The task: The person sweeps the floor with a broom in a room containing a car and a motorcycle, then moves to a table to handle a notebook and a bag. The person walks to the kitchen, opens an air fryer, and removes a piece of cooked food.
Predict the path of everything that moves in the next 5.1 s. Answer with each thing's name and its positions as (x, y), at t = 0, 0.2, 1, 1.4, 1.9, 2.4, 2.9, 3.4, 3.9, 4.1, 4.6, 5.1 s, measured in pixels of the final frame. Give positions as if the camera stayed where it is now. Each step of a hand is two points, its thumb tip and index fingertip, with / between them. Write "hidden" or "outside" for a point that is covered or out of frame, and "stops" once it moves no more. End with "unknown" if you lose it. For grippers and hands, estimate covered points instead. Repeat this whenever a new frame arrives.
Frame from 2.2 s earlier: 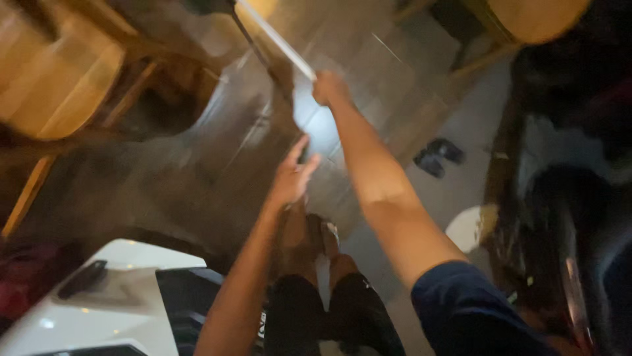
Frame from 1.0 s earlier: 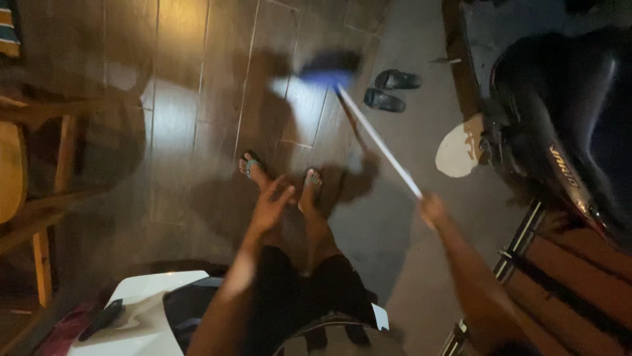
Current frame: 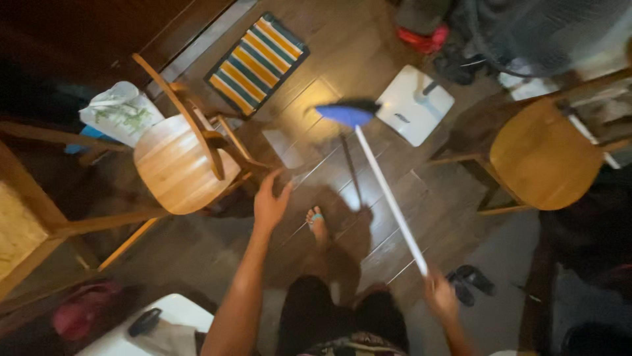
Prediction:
broom with white handle and blue head: (382, 183) (358, 104) (334, 13) outside (360, 71) (367, 51) (357, 119) (353, 108) (407, 282) outside (432, 256) outside
left hand: (288, 188)/(276, 172) (253, 139)/(236, 123) (212, 118)/(179, 107) (213, 123)/(181, 117) (216, 115)/(182, 109) (222, 125)/(185, 110) (228, 110)/(188, 92) (225, 105)/(180, 85) (226, 137)/(187, 110) (250, 194)/(213, 173) (330, 297)/(313, 264) (300, 258)/(284, 228)
right hand: (425, 271)/(431, 269) (404, 180)/(409, 176) (366, 38)/(374, 37) (381, 36)/(385, 37) (375, 112)/(380, 120) (369, 86)/(373, 95) (364, 179)/(364, 181) (355, 150)/(357, 152) outside/(441, 355) outside (457, 346)/(456, 349) outside

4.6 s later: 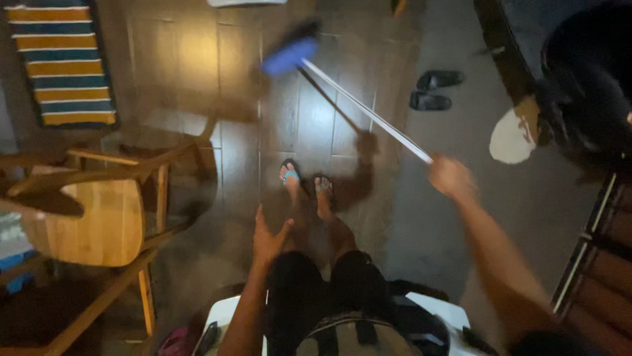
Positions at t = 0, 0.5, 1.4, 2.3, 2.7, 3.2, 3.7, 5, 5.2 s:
broom with white handle and blue head: (355, 102) (458, 199) (396, 31) (503, 226) (322, 116) (230, 165) (258, 154) (339, 292) (408, 289)
left hand: (291, 220)/(258, 205) (243, 211)/(209, 198) (344, 202)/(316, 194) (365, 182)/(337, 171) (336, 202)/(308, 201) (305, 291)/(295, 297) (409, 261)/(419, 265) (471, 259)/(474, 254) (463, 264)/(468, 261)
right hand: (431, 162)/(434, 164) (514, 261)/(518, 259) (402, 66)/(402, 68) (569, 274)/(569, 272) (409, 156)/(405, 150) (275, 173)/(274, 159) (306, 141)/(305, 130) (369, 277)/(363, 269) (415, 267)/(410, 257)

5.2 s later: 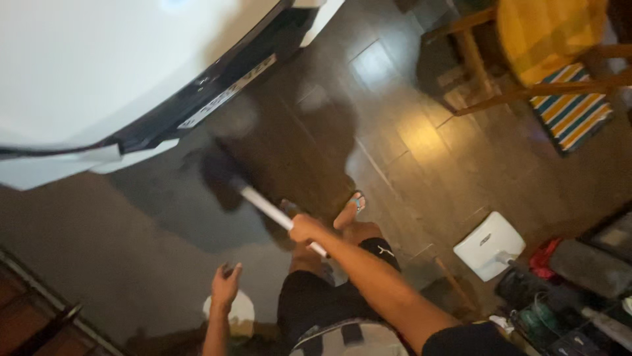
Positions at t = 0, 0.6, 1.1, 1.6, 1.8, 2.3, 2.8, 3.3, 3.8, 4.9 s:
broom with white handle and blue head: (262, 205) (435, 129) outside (420, 41) (444, 32) (395, 40) (276, 162) (216, 227) (202, 217) (109, 283)
left hand: (241, 263)/(227, 260) (328, 166)/(311, 165) (464, 26)/(447, 26) (443, 81)/(434, 87) (452, 102)/(444, 105) (409, 88)/(419, 97) (291, 224)/(305, 230) (273, 255)/(285, 255) (237, 230)/(254, 227) outside/(183, 344)
right hand: (291, 235)/(294, 233) (483, 194)/(479, 184) outside (446, 90)/(442, 77) (469, 89)/(472, 75) (393, 83)/(398, 82) (284, 206)/(290, 198) (238, 246)/(239, 250) (239, 228)/(237, 227) (131, 283)/(143, 282)

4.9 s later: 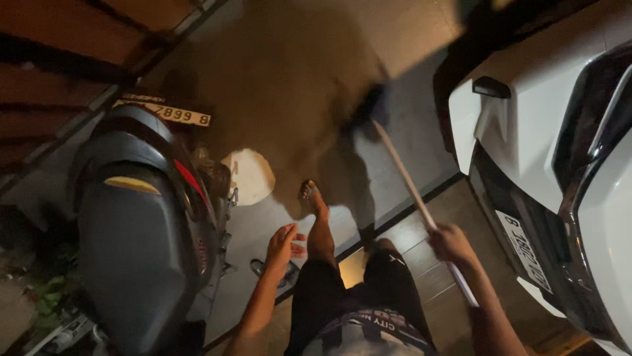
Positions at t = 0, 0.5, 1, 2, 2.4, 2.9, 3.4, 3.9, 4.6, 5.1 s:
broom with white handle and blue head: (403, 173) (366, 107) (365, 52) (287, 31) (364, 171) (299, 190) (288, 56) (302, 186) (382, 51) (297, 14)
left hand: (294, 224)/(297, 223) (295, 211)/(299, 209) (296, 217)/(298, 210) (391, 243)/(390, 239) (400, 252)/(397, 246) (397, 259)/(399, 253) (354, 216)/(352, 213) (348, 213)/(350, 211) (335, 193)/(338, 193) (342, 213)/(344, 212)
right hand: (422, 219)/(418, 228) (352, 123)/(352, 122) (437, 89)/(435, 90) (325, 48)/(323, 43) (427, 141)/(413, 139) (326, 175)/(323, 176) (348, 27)/(344, 28) (323, 171)/(320, 170) (437, 18)/(424, 12) outside

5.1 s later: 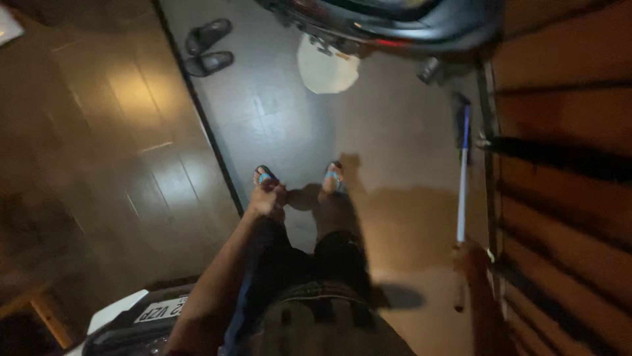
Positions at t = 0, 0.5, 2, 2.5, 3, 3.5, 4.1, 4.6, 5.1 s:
broom with white handle and blue head: (462, 198) (253, 154) (71, 154) outside outside outside outside outside outside
left hand: (285, 180)/(281, 178) (214, 204)/(220, 206) (94, 268)/(112, 260) (118, 263)/(140, 257) (53, 277)/(69, 275) outside outside outside unknown
right hand: (452, 252)/(457, 237) (272, 175)/(270, 172) (61, 146)/(67, 148) outside outside outside outside outside outside

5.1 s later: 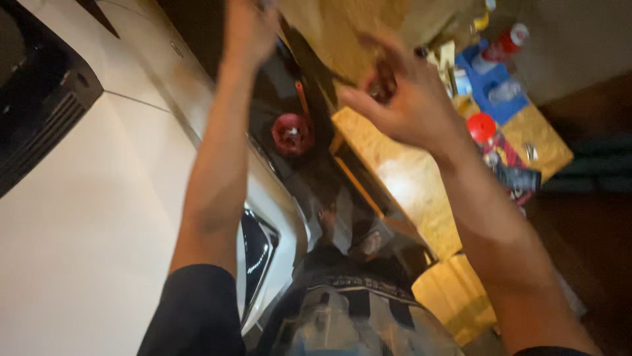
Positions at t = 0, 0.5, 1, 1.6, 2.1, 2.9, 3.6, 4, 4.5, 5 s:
broom with white handle and blue head: (297, 118) (326, 77) (351, 86) (338, 60) (338, 60) hidden hidden hidden hidden hidden
smartphone: (515, 179) (515, 179) (515, 179) (515, 179) (515, 179) (515, 179) (516, 176) (524, 174) (541, 168) (525, 188)
red plaid Royal Campus notebook: (504, 170) (504, 170) (504, 170) (504, 170) (504, 170) (504, 170) (504, 170) (496, 170) (521, 175) (503, 178)
right hand: (350, 106)/(368, 75) (317, 50)/(325, 58) (344, 43)/(347, 70) (394, 107)/(396, 111) (435, 211)/(436, 217) (541, 211)/(550, 208) (509, 183)/(517, 153) (512, 181)/(530, 154) (539, 170)/(545, 148) (514, 197)/(529, 168)

